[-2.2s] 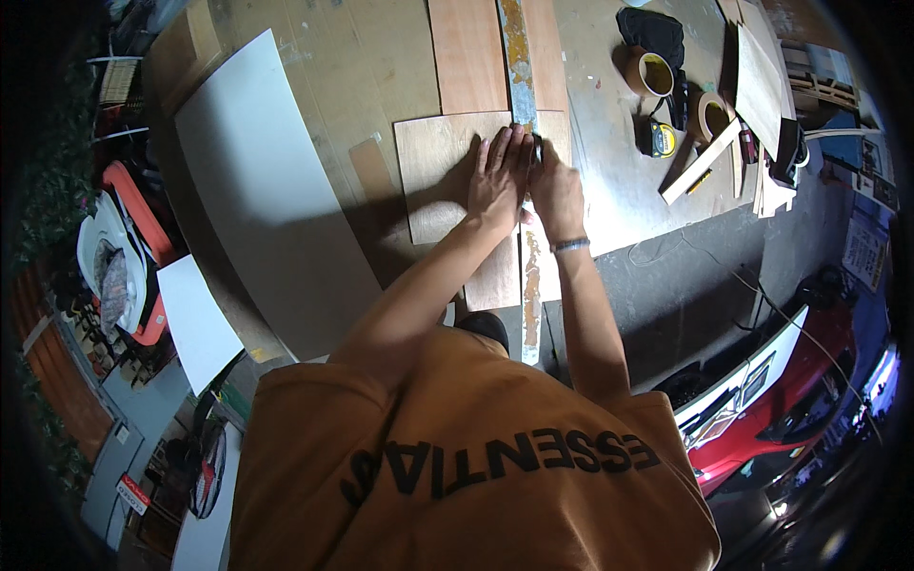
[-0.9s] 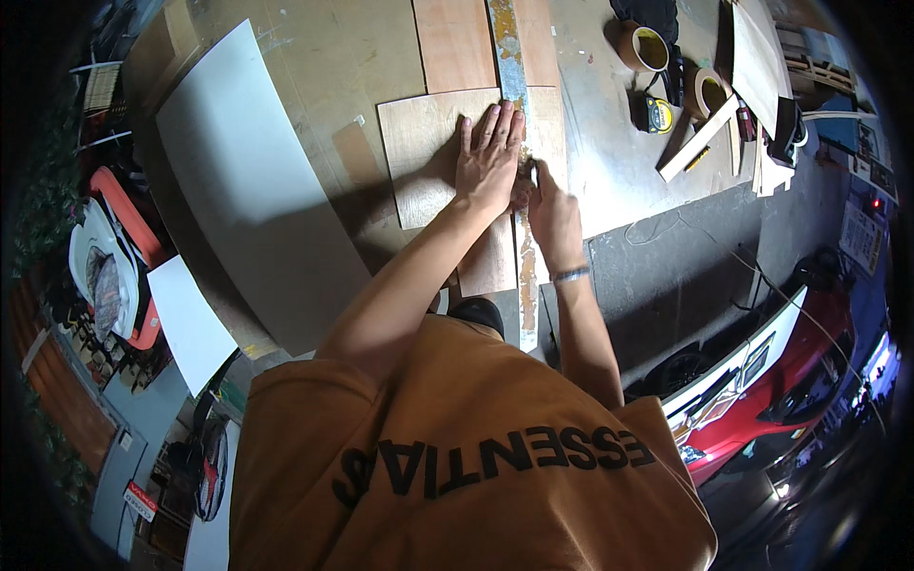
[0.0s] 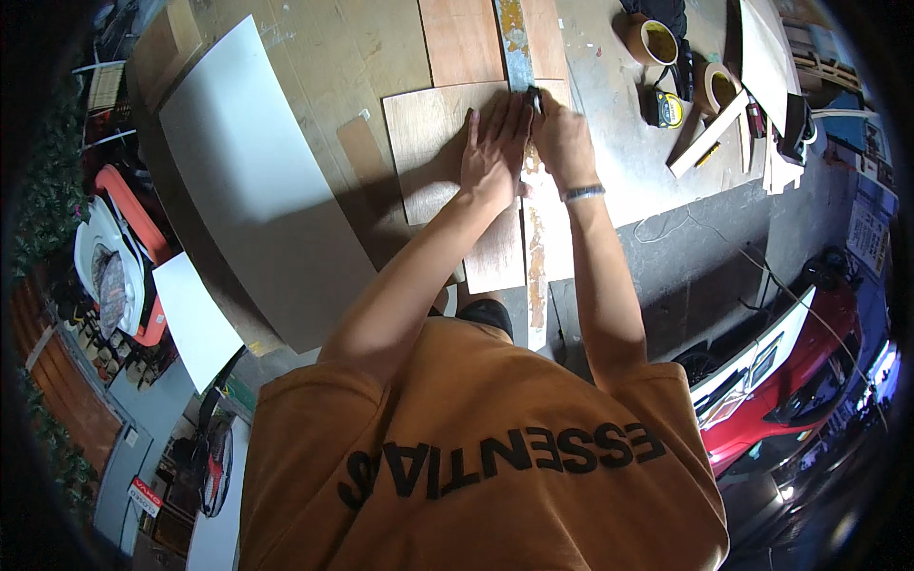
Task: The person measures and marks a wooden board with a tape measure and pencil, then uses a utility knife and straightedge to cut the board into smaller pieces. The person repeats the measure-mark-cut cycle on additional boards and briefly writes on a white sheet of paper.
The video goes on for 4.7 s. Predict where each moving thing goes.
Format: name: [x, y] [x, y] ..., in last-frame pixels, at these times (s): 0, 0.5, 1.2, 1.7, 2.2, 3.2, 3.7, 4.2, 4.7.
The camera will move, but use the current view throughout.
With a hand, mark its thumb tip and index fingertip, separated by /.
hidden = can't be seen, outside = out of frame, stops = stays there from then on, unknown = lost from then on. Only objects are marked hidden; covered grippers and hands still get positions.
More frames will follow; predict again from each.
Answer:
yellow and black utility knife: [537, 103] [550, 221] [540, 83] [542, 164] [548, 301] [601, 199] [546, 97] [547, 95] [551, 127]
long rusty metal straightedge: [523, 100] [524, 103] [521, 96] [521, 99] [518, 101] [614, 101] stops
left hand: [526, 192]/[525, 107] [529, 195]/[525, 105] [529, 197]/[523, 107] [524, 189]/[524, 107] [519, 157]/[509, 104] [516, 147]/[507, 107] [527, 154]/[509, 115] [528, 152]/[519, 111] [523, 149]/[519, 105]
right hand: [541, 115]/[538, 97] [554, 234]/[554, 210] [541, 102]/[549, 77] [546, 179]/[547, 154] [537, 297]/[556, 293] [591, 216]/[597, 187] [542, 105]/[554, 113] [545, 102]/[552, 109] [552, 140]/[554, 147]

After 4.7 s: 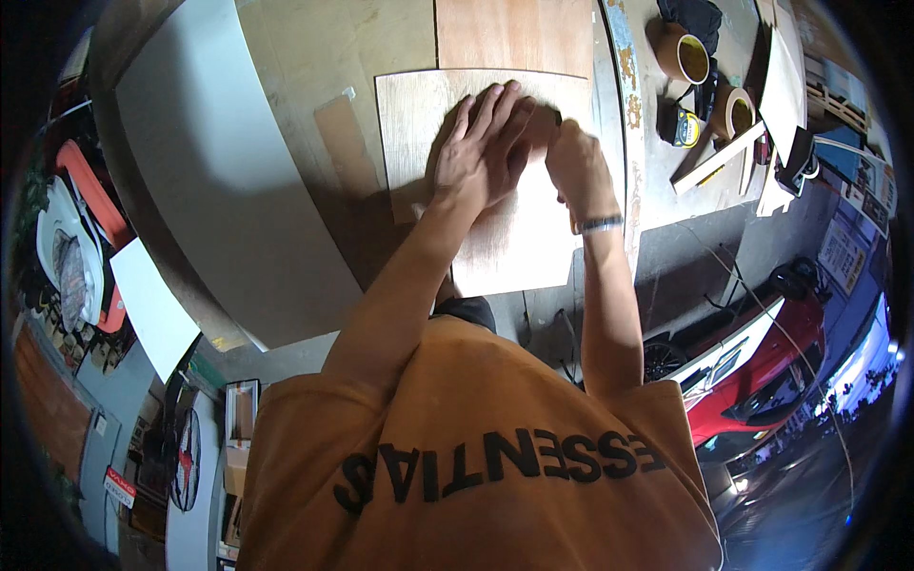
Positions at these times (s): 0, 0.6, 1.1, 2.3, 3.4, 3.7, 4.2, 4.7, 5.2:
yellow and black utility knife: [558, 126] [584, 131] [561, 89] [552, 184] [557, 86] [557, 101] [553, 230] [579, 176] [698, 224]
small pale plywood board: [473, 144] [473, 144] [474, 144] [469, 144] [467, 141] [468, 143] [465, 140] [455, 135] [465, 146]
short plywood offcut strip: hidden hidden hidden hidden hidden hidden [577, 146] [572, 131] [748, 108]
left hand: [526, 146]/[529, 98] [528, 144]/[526, 99] [530, 147]/[520, 109] [523, 142]/[525, 96] [524, 147]/[521, 106] [522, 141]/[525, 98] [523, 136]/[522, 91] [389, 143]/[370, 141] [443, 83]/[440, 73]
right hand: [559, 141]/[558, 147] [574, 136]/[578, 151] [558, 97]/[561, 108] [554, 191]/[554, 199] [559, 93]/[558, 101] [560, 117]/[556, 129] [549, 237]/[560, 243] [557, 184]/[586, 180] [692, 211]/[691, 209]

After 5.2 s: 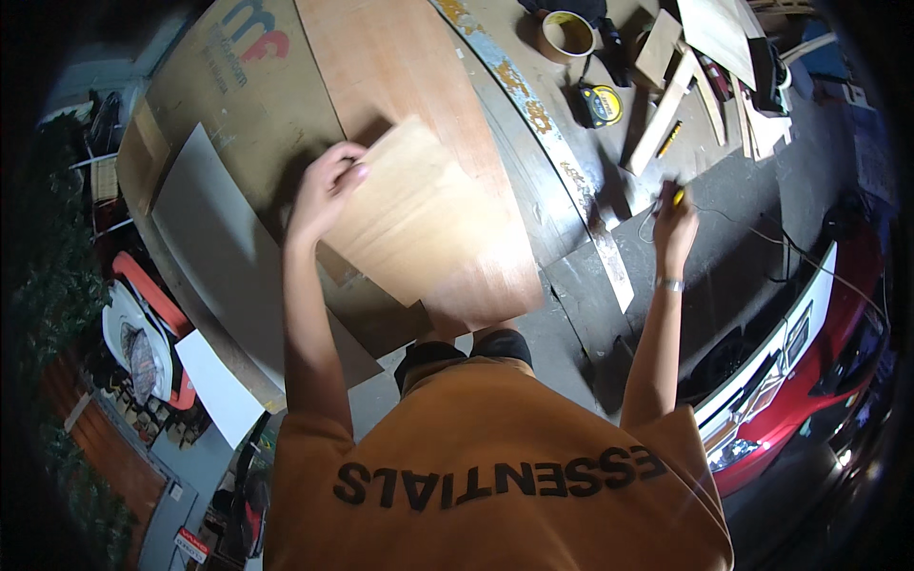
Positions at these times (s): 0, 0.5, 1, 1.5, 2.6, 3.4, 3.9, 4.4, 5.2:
yellow and black utility knife: [677, 197] [600, 295] [524, 343] [521, 345] [518, 345] [576, 256] [566, 234] [564, 252] [462, 130]
long rusty metal straightedge: [538, 118] [519, 126] [454, 164] [449, 169] [451, 169] [450, 144] [451, 148] [456, 154] [449, 135]
small pale plywood board: [401, 211] [435, 193] [416, 193] [430, 190] [431, 191] [416, 191] [417, 191] [418, 191] [428, 196]
left hand: [364, 169]/[362, 162] [412, 146]/[401, 125] [473, 226]/[451, 146] [467, 222]/[451, 144] [468, 222]/[450, 143] [475, 226]/[449, 144] [475, 229]/[449, 144] [473, 229]/[447, 144] [479, 226]/[453, 144]
right hand: [664, 187]/[665, 184] [576, 295]/[595, 285] [497, 338]/[521, 325] [495, 346]/[516, 321] [491, 345]/[514, 322] [568, 276]/[582, 241] [573, 213]/[574, 211] [570, 240]/[581, 231] [465, 138]/[468, 123]

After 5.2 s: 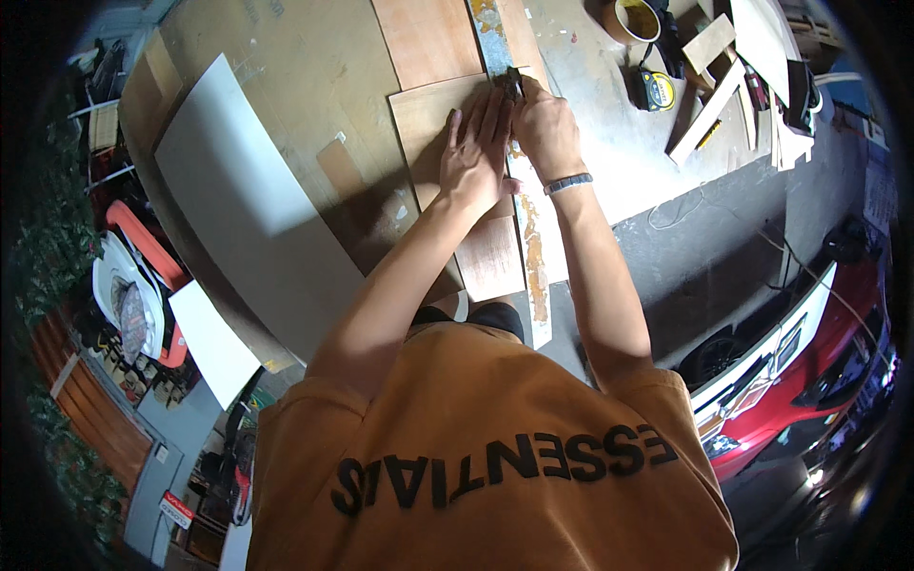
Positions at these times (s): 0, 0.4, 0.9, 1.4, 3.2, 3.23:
yellow and black utility knife: [516, 89] [541, 208] [527, 80] [535, 149] [531, 83] [530, 83]
long rusty metal straightedge: [506, 91] [514, 109] [513, 100] [514, 107] [608, 81] [608, 81]
left hand: [520, 187]/[506, 101] [518, 186]/[508, 101] [525, 189]/[509, 103] [518, 181]/[512, 101] [518, 153]/[496, 116] [517, 152]/[498, 116]
right hand: [519, 97]/[522, 83] [546, 224]/[548, 198] [531, 93]/[535, 73] [538, 160]/[536, 134] [529, 91]/[540, 90] [529, 91]/[540, 90]

